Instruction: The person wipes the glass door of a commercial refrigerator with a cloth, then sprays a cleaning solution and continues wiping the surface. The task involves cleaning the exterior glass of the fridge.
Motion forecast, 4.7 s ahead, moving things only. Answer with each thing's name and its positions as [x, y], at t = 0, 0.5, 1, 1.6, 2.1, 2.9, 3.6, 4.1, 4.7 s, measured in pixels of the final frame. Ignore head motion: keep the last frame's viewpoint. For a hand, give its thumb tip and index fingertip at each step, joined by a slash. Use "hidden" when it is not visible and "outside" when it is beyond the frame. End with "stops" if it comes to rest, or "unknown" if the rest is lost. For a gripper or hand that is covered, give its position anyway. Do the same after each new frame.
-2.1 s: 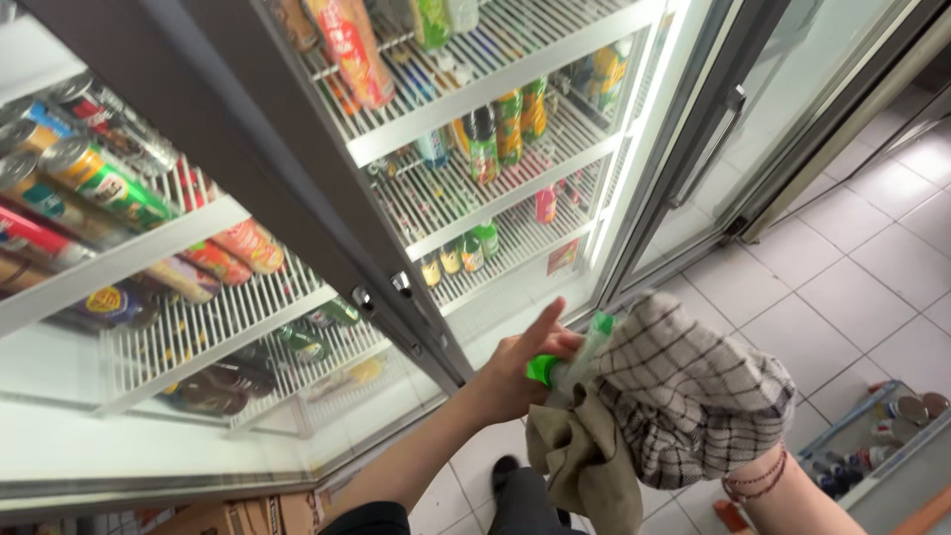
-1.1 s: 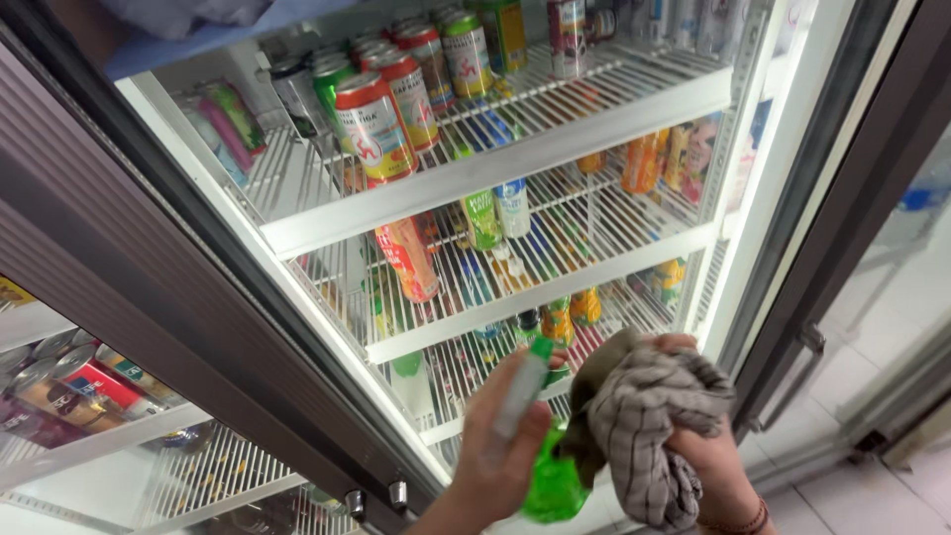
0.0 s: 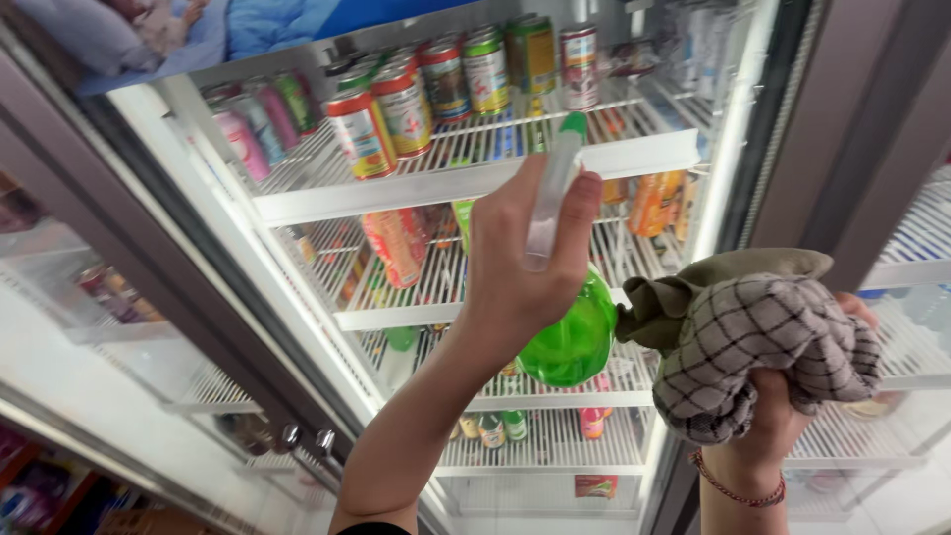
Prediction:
green spray bottle: [565, 297] [241, 339] [258, 444] [477, 528] outside outside outside outside outside
checkered cloth: [761, 349] [539, 360] [503, 426] [611, 526] outside outside outside outside outside
olive green cloth: [691, 290] [480, 323] [459, 390] [556, 485] [554, 533] [550, 528] outside outside outside
left hand: [589, 178]/[581, 193] [242, 245]/[270, 251] [270, 391]/[301, 380] [505, 496]/[507, 464] [461, 530]/[463, 512] outside outside outside outside
right hand: [763, 357]/[804, 314] [534, 366]/[578, 318] [495, 436]/[538, 394] [600, 533]/[652, 516] outside outside outside outside unknown

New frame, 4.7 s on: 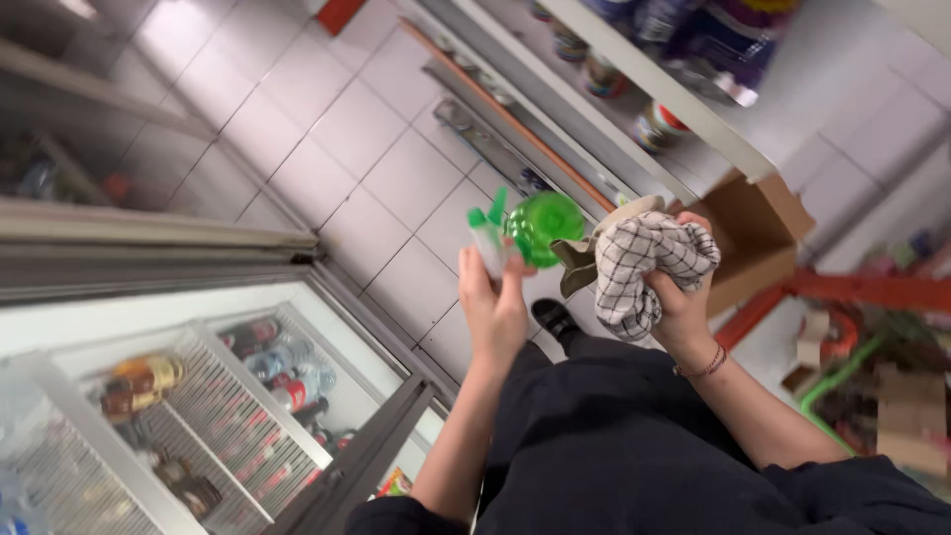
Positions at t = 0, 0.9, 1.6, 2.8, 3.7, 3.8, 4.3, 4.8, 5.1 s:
green spray bottle: [532, 230] [600, 170] stops
checkered cloth: [651, 267] [690, 310] [666, 293] [742, 110] [741, 92] [734, 95] [721, 112] stops
olive green cloth: [582, 259] [636, 277] [657, 227] [709, 198] [675, 212] [674, 208] [639, 207] [627, 304] [518, 400]
left hand: [516, 259]/[510, 246] [585, 191]/[580, 187] [645, 249]/[645, 226] [701, 190]/[703, 133] [654, 199]/[663, 169] [657, 211]/[657, 167] [637, 216]/[642, 195] [596, 365]/[624, 305] [521, 471]/[506, 442]
right hand: [645, 272]/[674, 223] [700, 303]/[728, 279] [690, 298]/[716, 253] [713, 222]/[764, 171] [657, 207]/[721, 145] [667, 221]/[713, 161] [690, 294]/[683, 244] [681, 261]/[604, 256] [552, 379]/[501, 331]

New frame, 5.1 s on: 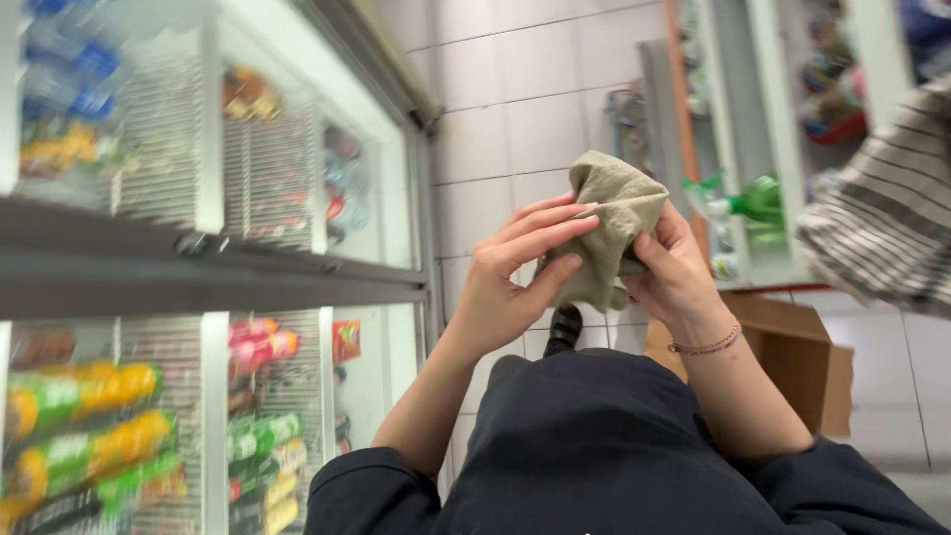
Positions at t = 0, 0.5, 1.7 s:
olive green cloth: [609, 223] [343, 454] outside
left hand: [578, 262]/[596, 221] [334, 495]/[332, 478] outside
right hand: [642, 236]/[622, 186] [376, 465]/[340, 381] outside

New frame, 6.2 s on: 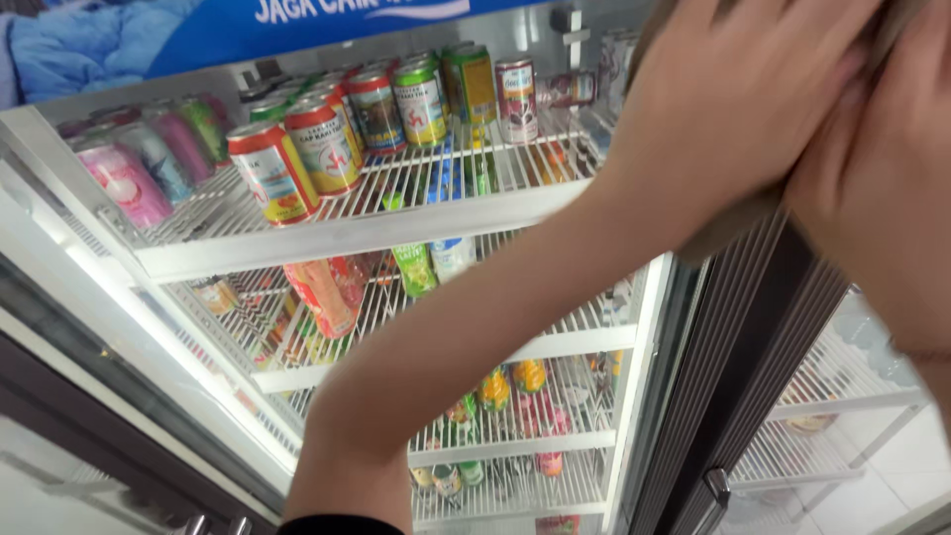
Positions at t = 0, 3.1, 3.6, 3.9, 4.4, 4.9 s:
olive green cloth: [750, 163] hidden [226, 422] [265, 448] [313, 480] [313, 400]

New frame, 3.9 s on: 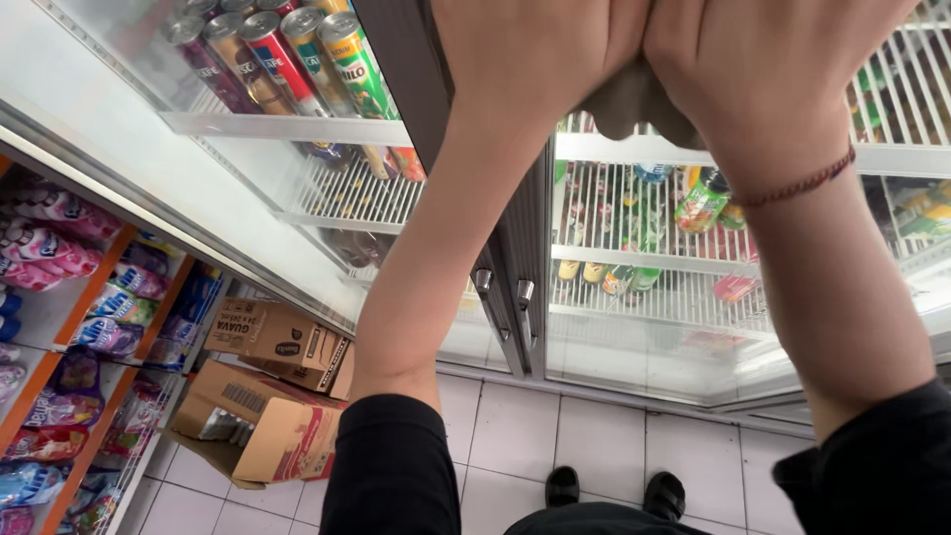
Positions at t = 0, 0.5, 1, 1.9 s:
olive green cloth: [646, 230] [627, 270] [690, 183] [779, 245]

